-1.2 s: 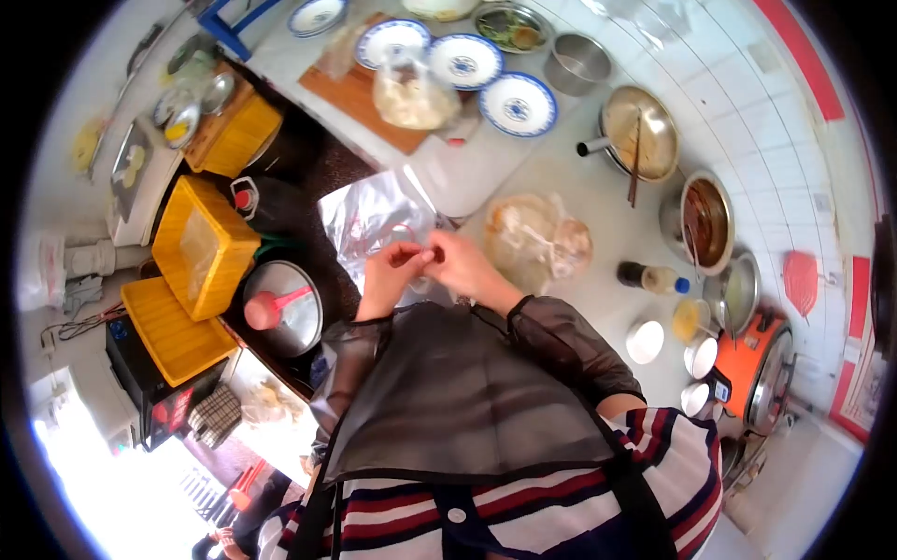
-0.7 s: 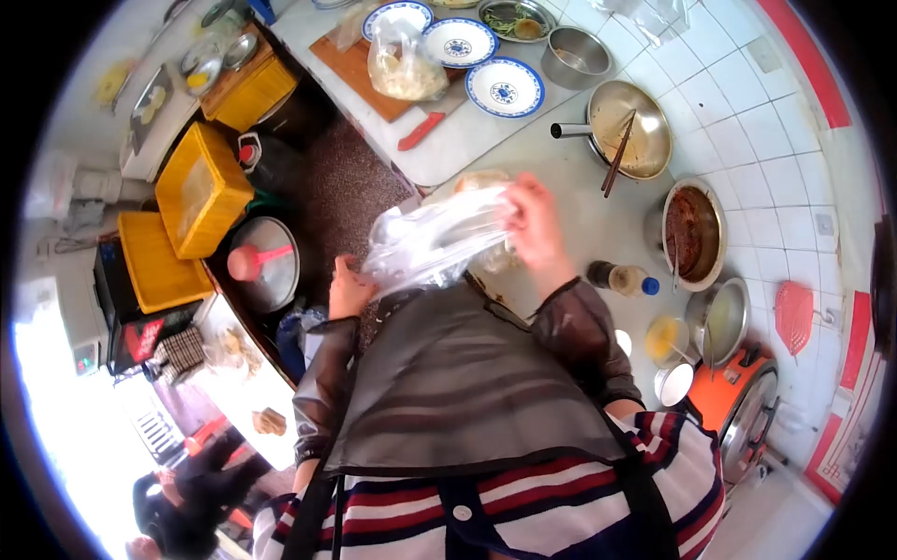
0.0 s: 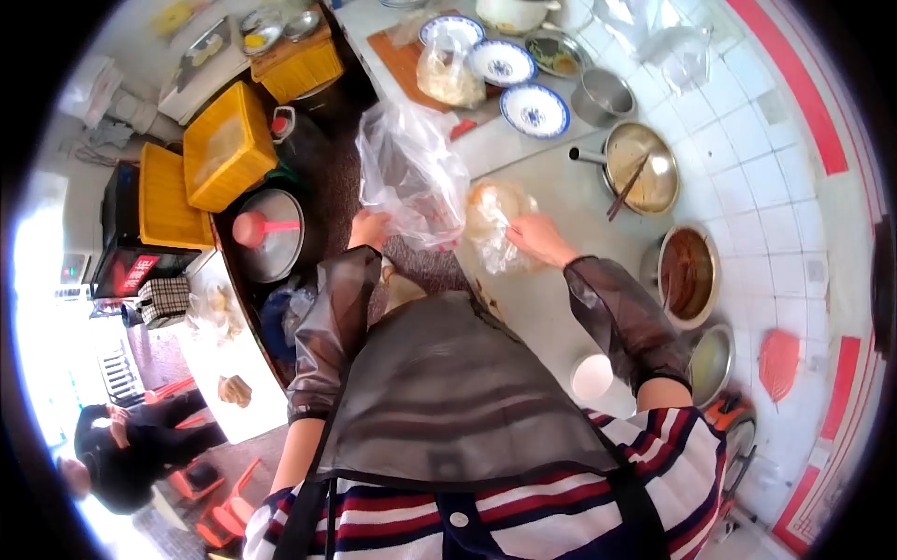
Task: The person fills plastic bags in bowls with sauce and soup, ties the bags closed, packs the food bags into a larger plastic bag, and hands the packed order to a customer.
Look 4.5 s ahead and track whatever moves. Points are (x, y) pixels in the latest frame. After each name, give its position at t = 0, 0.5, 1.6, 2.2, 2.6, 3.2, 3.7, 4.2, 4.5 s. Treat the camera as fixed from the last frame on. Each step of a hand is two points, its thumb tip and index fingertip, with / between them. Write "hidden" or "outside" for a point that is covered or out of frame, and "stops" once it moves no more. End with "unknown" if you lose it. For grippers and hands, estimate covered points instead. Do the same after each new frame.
large clear plastic bag: (413, 175) (531, 171) (512, 229) (533, 216) (535, 219) (499, 176) (504, 181) (524, 230) (519, 238)
small bag of brown sauced food: (498, 224) (568, 293) (514, 226) (526, 218) (530, 226) (523, 226) (523, 226) (523, 226) hidden
small bag of pale food: (450, 74) (450, 74) (450, 74) (450, 74) (450, 74) (447, 72) outside (541, 131) (518, 225)
left hand: (386, 216)/(383, 203) (500, 220)/(494, 209) (487, 278)/(486, 268) (482, 170)/(494, 173) (493, 189)/(498, 188) (484, 187)/(493, 187) (503, 190)/(522, 193) (460, 178)/(479, 166) (492, 185)/(509, 178)
right hand: (511, 234)/(522, 238) (630, 233)/(632, 243) (580, 212)/(581, 218) (627, 182)/(636, 151) (607, 188)/(614, 168) (449, 45)/(424, 30) outside (603, 29)/(599, 36) (558, 166)/(554, 171)

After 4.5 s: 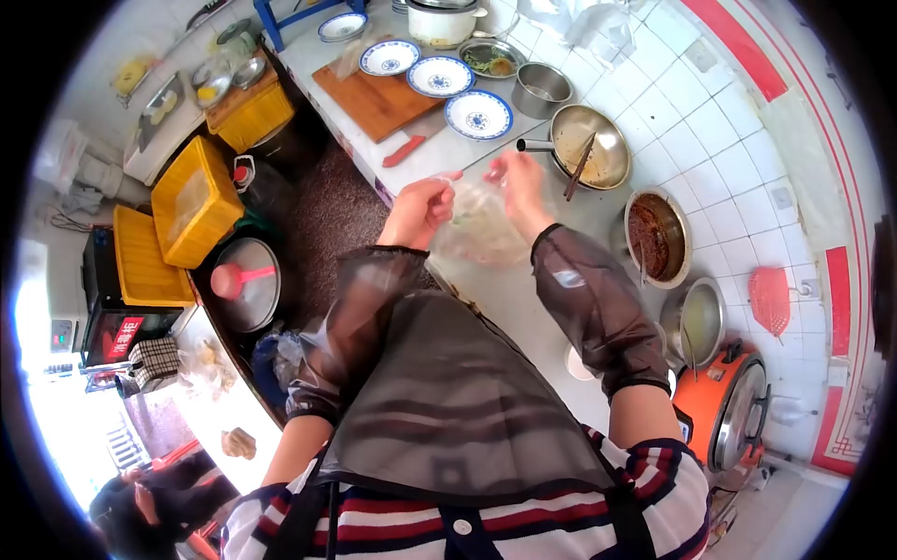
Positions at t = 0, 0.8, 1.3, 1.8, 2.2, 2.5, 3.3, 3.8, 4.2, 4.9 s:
large clear plastic bag: (479, 228) (429, 257) (215, 487) (210, 548) (187, 541) (184, 535) hidden hidden hidden hidden
left hand: (443, 180)/(458, 172) (411, 223)/(427, 202) (179, 472)/(194, 460) outside/(190, 557) (176, 558)/(179, 556) (171, 555)/(173, 551) unknown
right hand: (504, 154)/(501, 161) (433, 218)/(425, 183) (181, 453)/(150, 433) (179, 546)/(167, 539) (163, 542)/(156, 538) (152, 535)/(155, 537) unknown

